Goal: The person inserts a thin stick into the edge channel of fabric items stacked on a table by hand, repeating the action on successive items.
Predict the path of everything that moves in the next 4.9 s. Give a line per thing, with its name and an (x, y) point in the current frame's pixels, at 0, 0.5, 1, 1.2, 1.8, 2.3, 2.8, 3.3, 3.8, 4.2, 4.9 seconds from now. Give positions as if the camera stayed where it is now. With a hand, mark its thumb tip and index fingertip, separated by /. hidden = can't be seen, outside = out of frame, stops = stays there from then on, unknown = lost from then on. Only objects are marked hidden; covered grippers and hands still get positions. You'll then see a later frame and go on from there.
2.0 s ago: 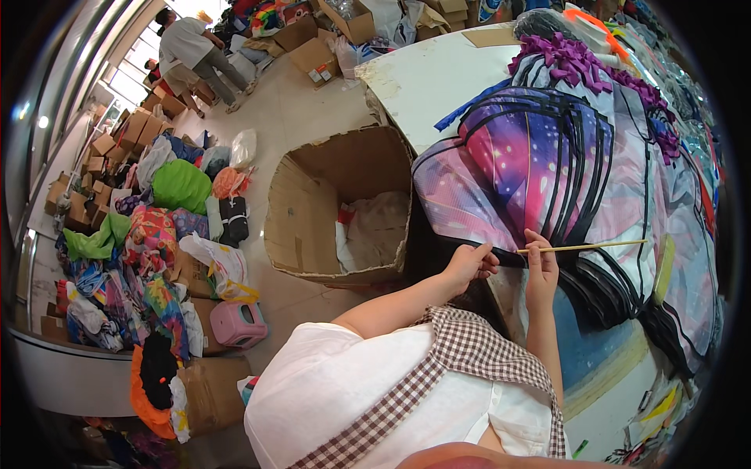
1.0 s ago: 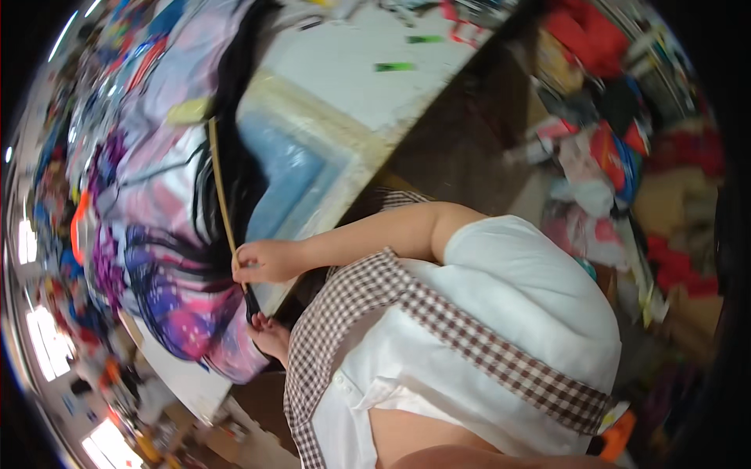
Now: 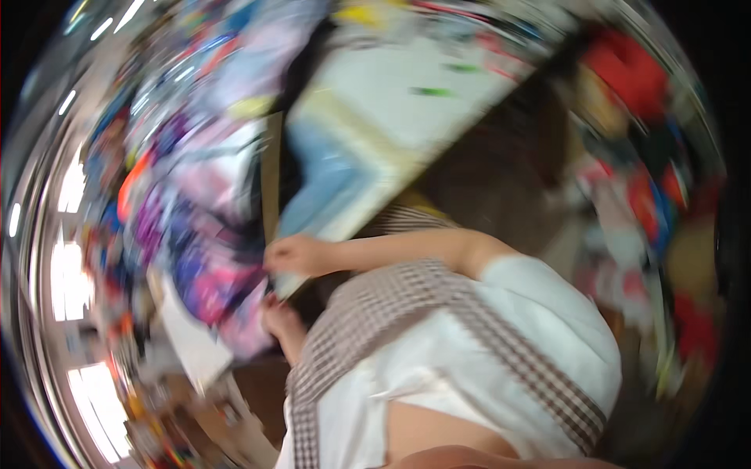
thin wooden stick: (271, 193) (240, 250) (238, 244) (238, 246) (237, 253) (238, 249) (238, 245) stops
pink and purple butterfly kite fabric with black trim: (249, 325) (258, 326) (256, 326) (257, 326) (255, 326) (256, 326) (238, 338) stops
left hand: (265, 298)/(270, 296) (277, 296)/(293, 287) (279, 299)/(294, 291) (280, 299)/(294, 291) (278, 298)/(293, 291) (279, 298)/(294, 290) (284, 313)/(295, 307) (252, 466)/outside (247, 467)/outside outside (261, 357)/(254, 353)
right hand: (270, 266)/(274, 270) (259, 288)/(262, 293) (260, 291)/(263, 296) stops

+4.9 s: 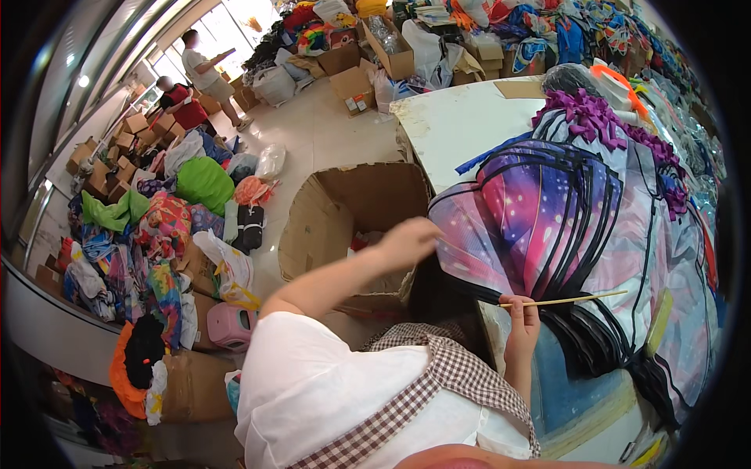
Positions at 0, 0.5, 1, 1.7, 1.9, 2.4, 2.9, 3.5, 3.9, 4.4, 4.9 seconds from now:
thin wooden stick: (564, 300) (575, 304) (573, 299) (574, 296) (574, 295) (591, 304) (654, 407) (639, 448) (639, 442) (629, 403) (623, 401)
left hand: (434, 244)/(441, 234) (490, 294)/(494, 282) (487, 286)/(492, 280) (437, 257)/(419, 271) (461, 274)/(462, 286) (499, 289)/(503, 300) stops
right hand: (519, 300)/(510, 298) (534, 299)/(528, 296) (529, 297)/(523, 293) (533, 294)/(526, 293) (533, 294)/(525, 293) (548, 303)/(541, 298) (619, 399)/(616, 393) (619, 439)/(614, 432) (617, 434)/(611, 428) (605, 385)/(600, 376) (599, 384)/(591, 377)

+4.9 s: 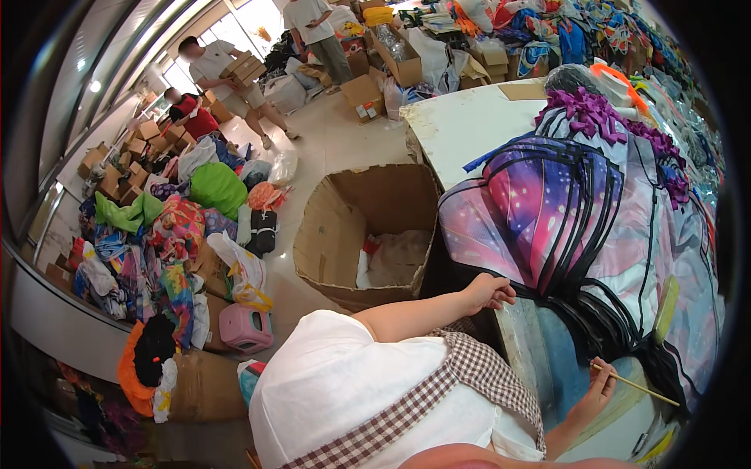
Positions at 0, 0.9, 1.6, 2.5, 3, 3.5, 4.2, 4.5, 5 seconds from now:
thin wooden stick: (635, 385) (636, 371) (637, 373) (637, 378) (643, 381) (644, 365) (646, 363) (644, 367) (643, 369)
right hand: (610, 369)/(601, 363) (607, 357)/(599, 352) (609, 359)/(599, 354) (607, 362)/(600, 357) (607, 362)/(603, 358) (601, 349)/(598, 345) stops

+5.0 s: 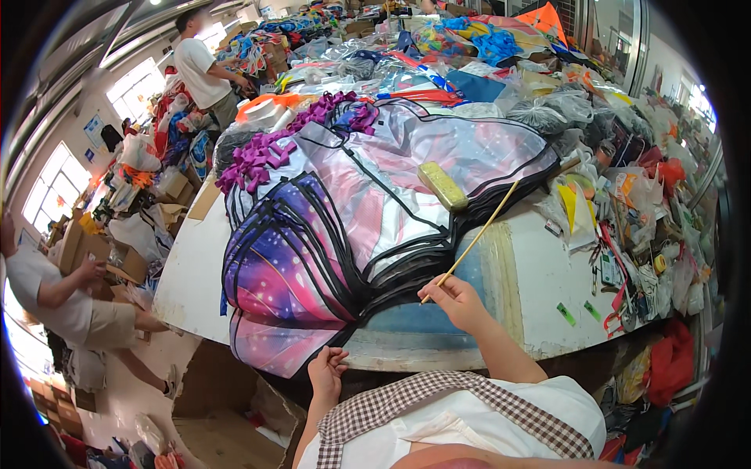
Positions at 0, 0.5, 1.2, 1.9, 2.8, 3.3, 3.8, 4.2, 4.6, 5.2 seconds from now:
thin wooden stick: (474, 243) (476, 242) (465, 256) (460, 249) (617, 299) (660, 350) (608, 337) (555, 323) (502, 307) (478, 290)
pink and purple butterfly kite fabric with black trim: (278, 344) (279, 344) (279, 343) (277, 346) (276, 344) (275, 344) (273, 341) (272, 336) (278, 310) (272, 335)
left hand: (324, 347)/(336, 350) (324, 347)/(336, 350) (335, 340)/(351, 342) (332, 342)/(346, 345) (319, 346)/(327, 348) (311, 339)/(318, 340) (308, 330)/(314, 331) (309, 321)/(314, 319) (312, 312)/(316, 309) (312, 328)/(317, 325)
right hand: (432, 289)/(426, 292) (433, 291)/(428, 291) (435, 284)/(428, 290) (432, 281)/(425, 288) (570, 304)/(563, 303) (625, 337)/(621, 333) (639, 358)/(635, 356) (513, 365)/(514, 370) (489, 352)/(484, 348) (444, 349)/(447, 348)

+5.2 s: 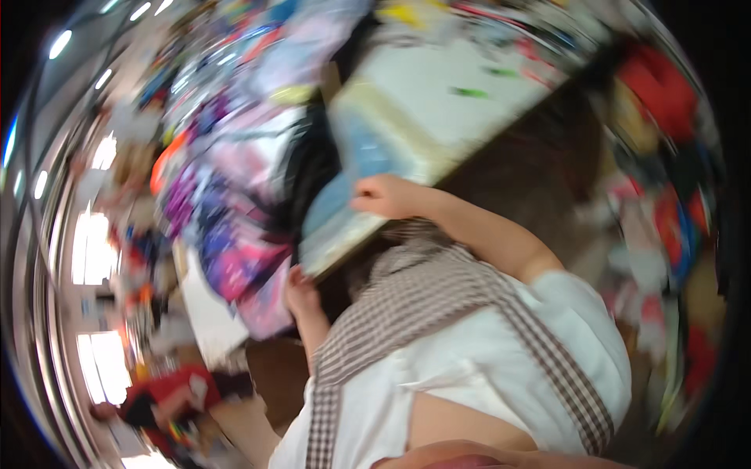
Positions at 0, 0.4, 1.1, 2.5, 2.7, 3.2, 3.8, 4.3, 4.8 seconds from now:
thin wooden stick: (341, 141) (339, 133) (299, 156) (267, 179) (264, 181) (235, 192) (300, 118) (601, 141) (565, 169)
left hand: (290, 275)/(292, 270) (299, 279)/(309, 273) (301, 275)/(314, 269) (300, 278)/(312, 271) (301, 276)/(313, 270) (300, 279)/(310, 274) (296, 285)/(304, 281) (289, 287)/(294, 282) (287, 283)/(292, 279)
right hand: (355, 207)/(365, 205) (343, 191)/(347, 194) (311, 214)/(311, 213) (276, 238)/(278, 236) (269, 239)/(271, 238) (241, 243)/(244, 244) (289, 154)/(291, 158) (589, 121)/(583, 126) (534, 140)/(528, 144)

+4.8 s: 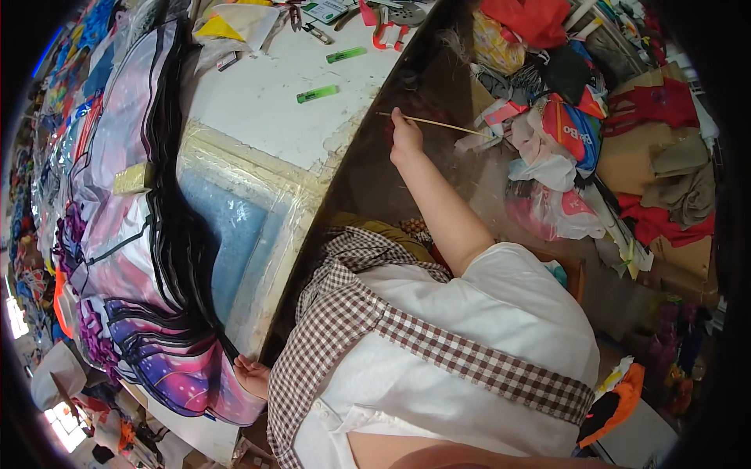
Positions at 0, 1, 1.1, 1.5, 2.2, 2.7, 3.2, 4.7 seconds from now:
thin wooden stick: (439, 124) (444, 115) (454, 104) (185, 249) (195, 334) (194, 337) (190, 326) (175, 345)
pink and purple butterfly kite fabric with black trim: (233, 395) (232, 396) (231, 396) (236, 397) (238, 402) (237, 403) (233, 401) (223, 411)
left hand: (233, 367)/(234, 361) (234, 369)/(235, 362) (238, 369)/(235, 358) (239, 372)/(241, 359) (251, 384)/(263, 377) (250, 385)/(260, 376) (242, 375)/(254, 364) (258, 396)/(254, 390)
right hand: (396, 108)/(390, 114) (399, 105)/(397, 113) (401, 96)/(398, 100) (200, 286)/(201, 286) (233, 374)/(234, 370) (234, 377)/(233, 372) (228, 367)/(228, 362) (212, 379)/(211, 378)

